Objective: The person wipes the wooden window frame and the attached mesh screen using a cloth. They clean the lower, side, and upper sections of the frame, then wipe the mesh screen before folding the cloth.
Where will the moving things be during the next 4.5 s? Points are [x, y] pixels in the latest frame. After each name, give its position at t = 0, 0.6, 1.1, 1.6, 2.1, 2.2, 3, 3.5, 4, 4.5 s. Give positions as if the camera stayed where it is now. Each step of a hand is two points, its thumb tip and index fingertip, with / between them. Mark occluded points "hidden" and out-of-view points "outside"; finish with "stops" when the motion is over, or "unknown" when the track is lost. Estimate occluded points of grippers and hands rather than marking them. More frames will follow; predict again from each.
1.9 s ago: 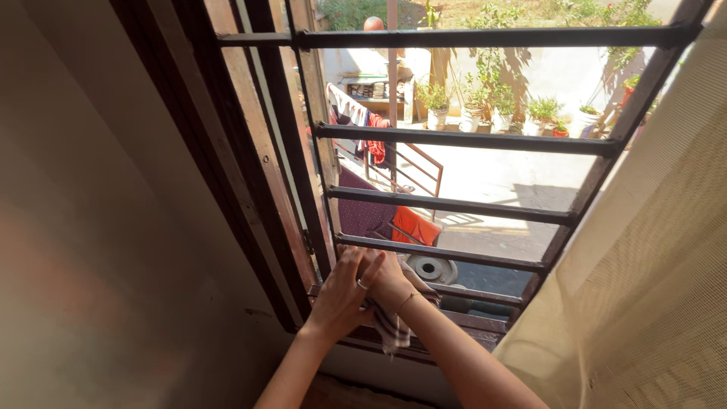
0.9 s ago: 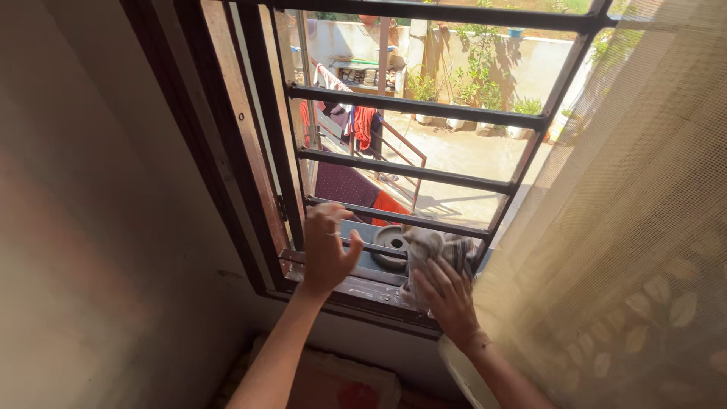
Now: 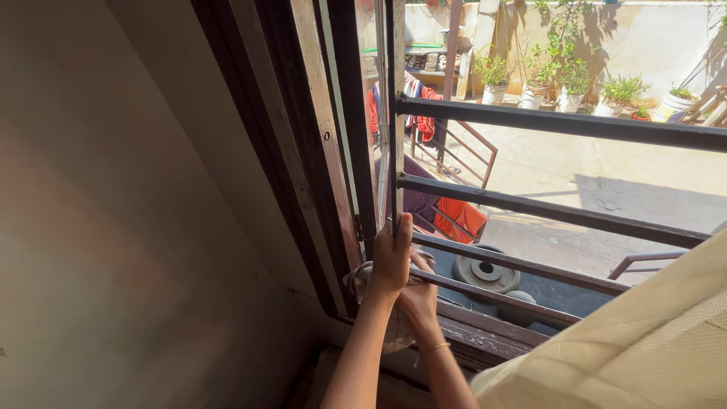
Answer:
striped checked cleaning cloth: [373, 284] [413, 275] [521, 358] [518, 350] [550, 392] [585, 367] [680, 319] [644, 275] [701, 287] [618, 348]
sheer cream mesh curtain: [642, 347] [642, 347] [642, 347] [642, 347] hidden hidden outside outside outside outside
left hand: [405, 217]/[407, 239] [406, 211]/[410, 233] [396, 210]/[399, 234] outside/[634, 327] outside outside outside/[666, 285] outside outside [647, 403]/[653, 356]
right hand: [384, 276]/[402, 250] [390, 298]/[409, 272] [546, 349]/[539, 317] [549, 355]/[550, 327] [581, 356]/[611, 327] [602, 360]/[651, 334] [643, 353]/[704, 313] [660, 308]/[699, 276] [698, 325]/[688, 274] [574, 365]/[619, 345]

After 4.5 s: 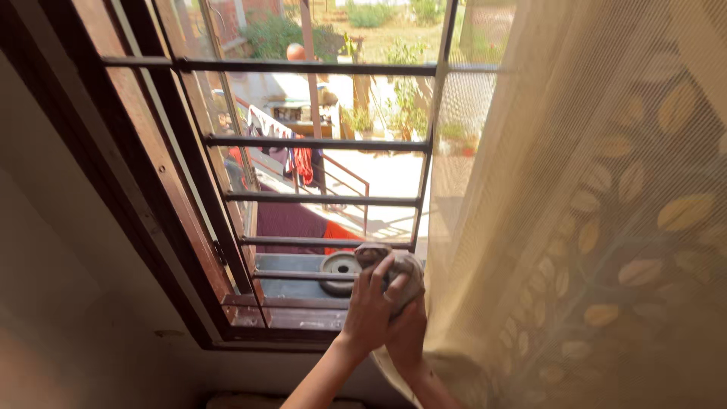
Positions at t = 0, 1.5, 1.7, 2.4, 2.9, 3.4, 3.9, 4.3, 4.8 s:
striped checked cleaning cloth: [398, 276] [353, 153] [361, 203] [287, 206] [319, 204] [298, 87] [238, 112] [317, 109] [150, 195]
left hand: [414, 303]/[406, 271] [183, 80]/[203, 98] [184, 84]/[207, 97] [200, 106]/[202, 100] [194, 101]/[194, 98] [205, 124]/[203, 104] [184, 105]/[201, 115] [198, 119]/[203, 136] [44, 133]/[59, 130]
right hand: [382, 299]/[404, 276] [354, 156]/[340, 121] [343, 210]/[321, 179] [236, 202]/[247, 175] [288, 204]/[300, 158] [233, 64]/[234, 46] [163, 91]/[180, 43] [280, 92]/[268, 54] [161, 167]/[176, 132]

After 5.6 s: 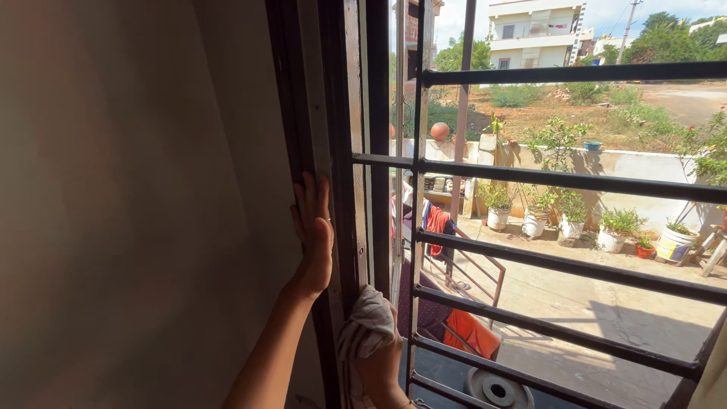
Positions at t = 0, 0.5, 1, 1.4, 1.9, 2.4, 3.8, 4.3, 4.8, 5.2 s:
striped checked cleaning cloth: [367, 327] [361, 227] [372, 238] [384, 284] [374, 405] [382, 400] [434, 194] [396, 216] [402, 195] [383, 196]
left hand: [320, 225]/[320, 179] [325, 237]/[315, 191] [348, 246]/[325, 208] [361, 295]/[340, 258] [359, 279]/[338, 255] [373, 272]/[364, 248] [383, 299]/[370, 269] [418, 178]/[408, 157] [399, 161]/[412, 157] [402, 142]/[401, 141]
right hand: [351, 322]/[365, 303] [344, 180]/[354, 186] [385, 194]/[384, 182] [383, 271]/[388, 259] [387, 348]/[390, 348] [392, 344]/[404, 343] [477, 188]/[477, 172] [443, 176]/[426, 154] [355, 246]/[371, 213] [391, 196]/[423, 136]

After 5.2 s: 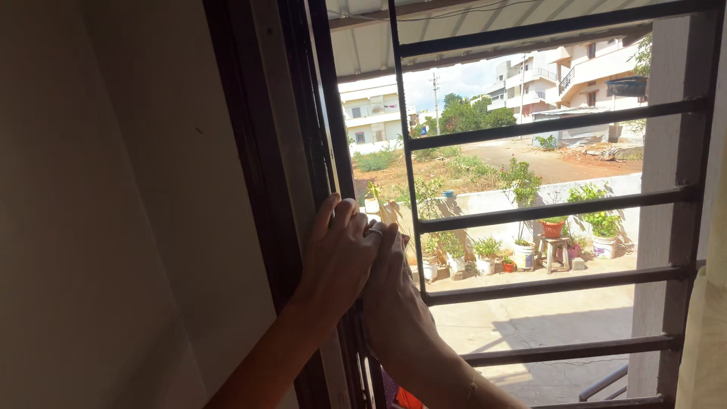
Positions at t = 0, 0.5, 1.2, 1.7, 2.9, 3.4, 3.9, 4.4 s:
striped checked cleaning cloth: [369, 298] [391, 308] [363, 81] [342, 64] outside outside [353, 28] [370, 205]
left hand: [371, 235]/[368, 234] [337, 171]/[333, 124] [383, 208]/[387, 158] [385, 145]/[377, 124] outside outside [331, 73]/[301, 10] [353, 228]/[354, 186]
right hand: [375, 295]/[397, 226] [374, 235]/[367, 213] [347, 14]/outside outside outside outside [335, 55]/[340, 33] [340, 234]/[354, 204]

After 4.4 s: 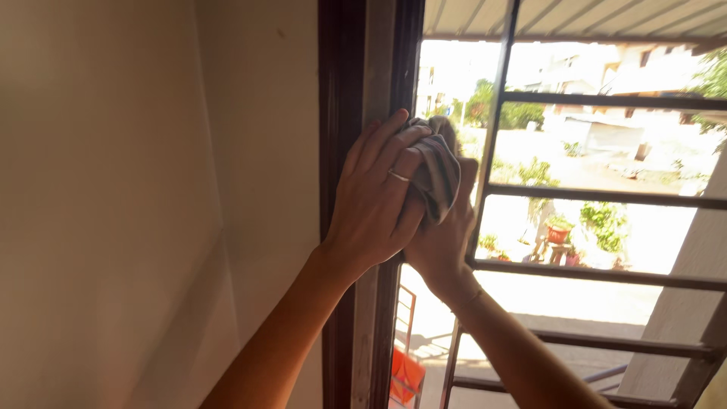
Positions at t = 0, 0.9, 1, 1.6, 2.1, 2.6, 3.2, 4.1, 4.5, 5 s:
striped checked cleaning cloth: [434, 170] outside outside [429, 54] [427, 339] outside [557, 345] [563, 293] [684, 292] [665, 348]
left hand: [415, 189]/[423, 148] outside outside [289, 27]/outside [357, 399]/[353, 336] outside [469, 311]/[454, 279] [500, 270]/[475, 272] [491, 236]/[461, 248] [646, 395]/[638, 334]
right hand: [396, 194]/[414, 167] outside outside [351, 46]/outside [371, 366]/[373, 356] outside [595, 365]/[606, 352] [578, 283]/[586, 242] [696, 259]/[708, 238] [673, 361]/[685, 326]

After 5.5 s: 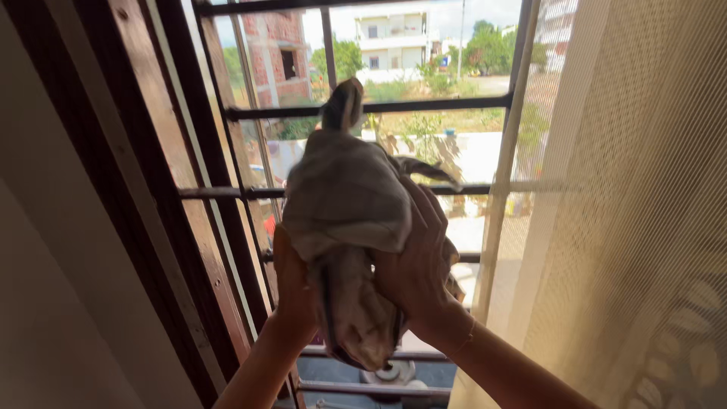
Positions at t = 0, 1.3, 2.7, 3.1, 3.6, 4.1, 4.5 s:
striped checked cleaning cloth: [350, 227] [389, 109] [374, 119] [325, 95] [260, 93] [416, 134] [278, 145]
left hand: [323, 249]/[313, 213] [369, 20]/[357, 13] [351, 16]/[346, 11] outside outside [182, 52]/[241, 77] [216, 50]/[252, 91]
right hand: [367, 233]/[380, 195] [375, 77]/[386, 58] [353, 85]/[395, 57] [279, 61]/[311, 20] [247, 44]/outside [438, 119]/[445, 94] [275, 84]/[275, 79]

